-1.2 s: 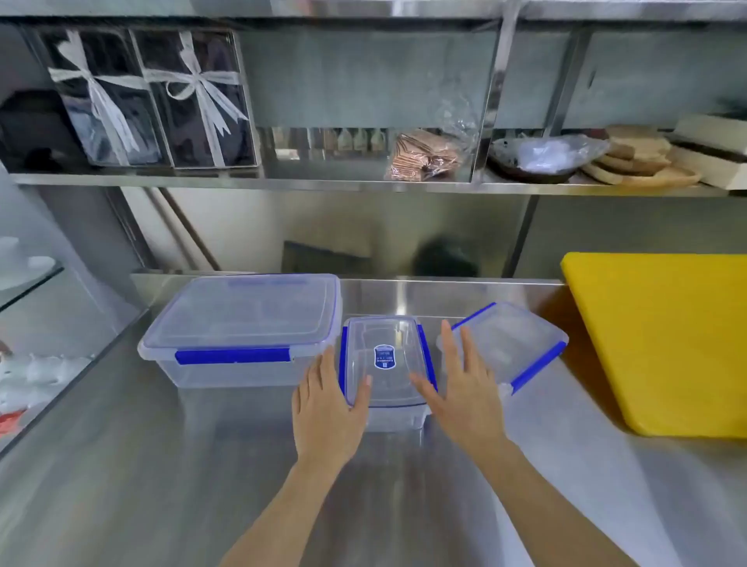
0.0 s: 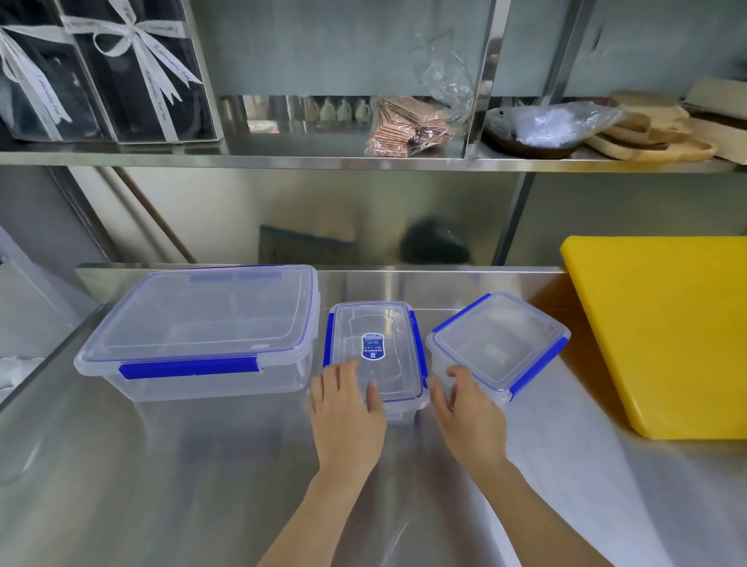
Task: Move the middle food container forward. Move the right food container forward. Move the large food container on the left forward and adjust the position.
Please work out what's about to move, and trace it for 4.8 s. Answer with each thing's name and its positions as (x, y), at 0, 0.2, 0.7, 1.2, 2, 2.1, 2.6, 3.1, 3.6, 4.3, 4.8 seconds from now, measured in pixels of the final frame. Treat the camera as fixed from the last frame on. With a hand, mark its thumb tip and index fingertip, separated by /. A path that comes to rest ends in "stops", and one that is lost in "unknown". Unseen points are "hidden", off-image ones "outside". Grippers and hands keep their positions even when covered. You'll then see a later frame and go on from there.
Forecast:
large clear food container with blue clips: (204, 330) (204, 330) (204, 330) (204, 330) (204, 330) (204, 330) (215, 329) (202, 348) (211, 368) (223, 367) (203, 354)
left hand: (371, 384)/(358, 362) (431, 350)/(420, 331) (466, 345)/(453, 320) (497, 396)/(471, 379) (196, 315)/(169, 292) (155, 326)/(117, 302) (129, 361)/(129, 349) (190, 417)/(177, 423) (280, 431)/(270, 419) (150, 393)/(108, 385) (116, 377)/(90, 366)
right hand: (430, 380)/(445, 373) (485, 365)/(508, 363) (500, 363)/(529, 353) (542, 356)/(534, 342) (333, 334)/(340, 325) (299, 337)/(314, 331) (295, 338)/(309, 331) (242, 350)/(291, 327) (264, 347)/(279, 332) (243, 380)/(292, 347) (199, 373)/(267, 337)

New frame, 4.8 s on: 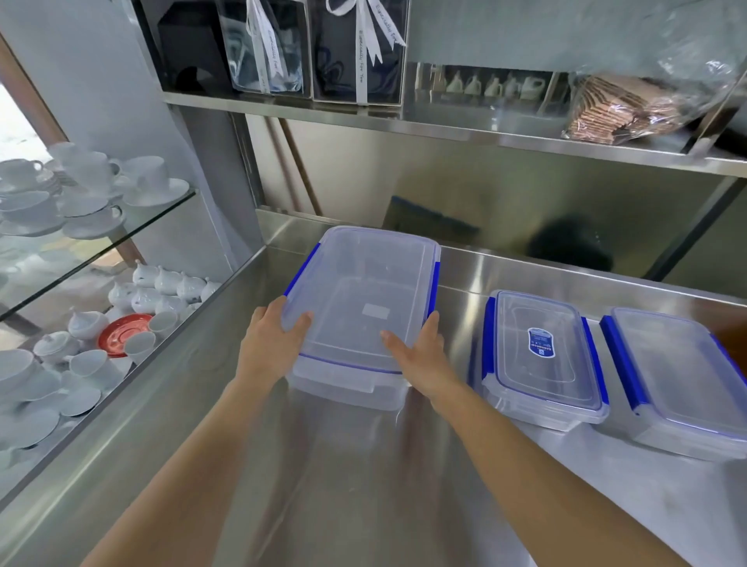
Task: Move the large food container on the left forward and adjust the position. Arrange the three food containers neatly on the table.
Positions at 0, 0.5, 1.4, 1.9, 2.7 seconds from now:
large clear food container with blue clips: (364, 309) (347, 307) stops
small clear food container with blue label: (543, 355) (543, 355) (525, 325) stops
small plain clear food container with blue clips: (683, 379) (683, 379) (683, 379) (683, 379) (685, 362)
left hand: (309, 311)/(284, 296) (463, 317)/(466, 303) (508, 346)/(490, 316) (547, 342)/(533, 321) (679, 395)/(634, 348)
right hand: (382, 326)/(434, 307) (522, 339)/(534, 326) (535, 346)/(562, 334) (623, 345)/(625, 342) (735, 385)/(736, 396)

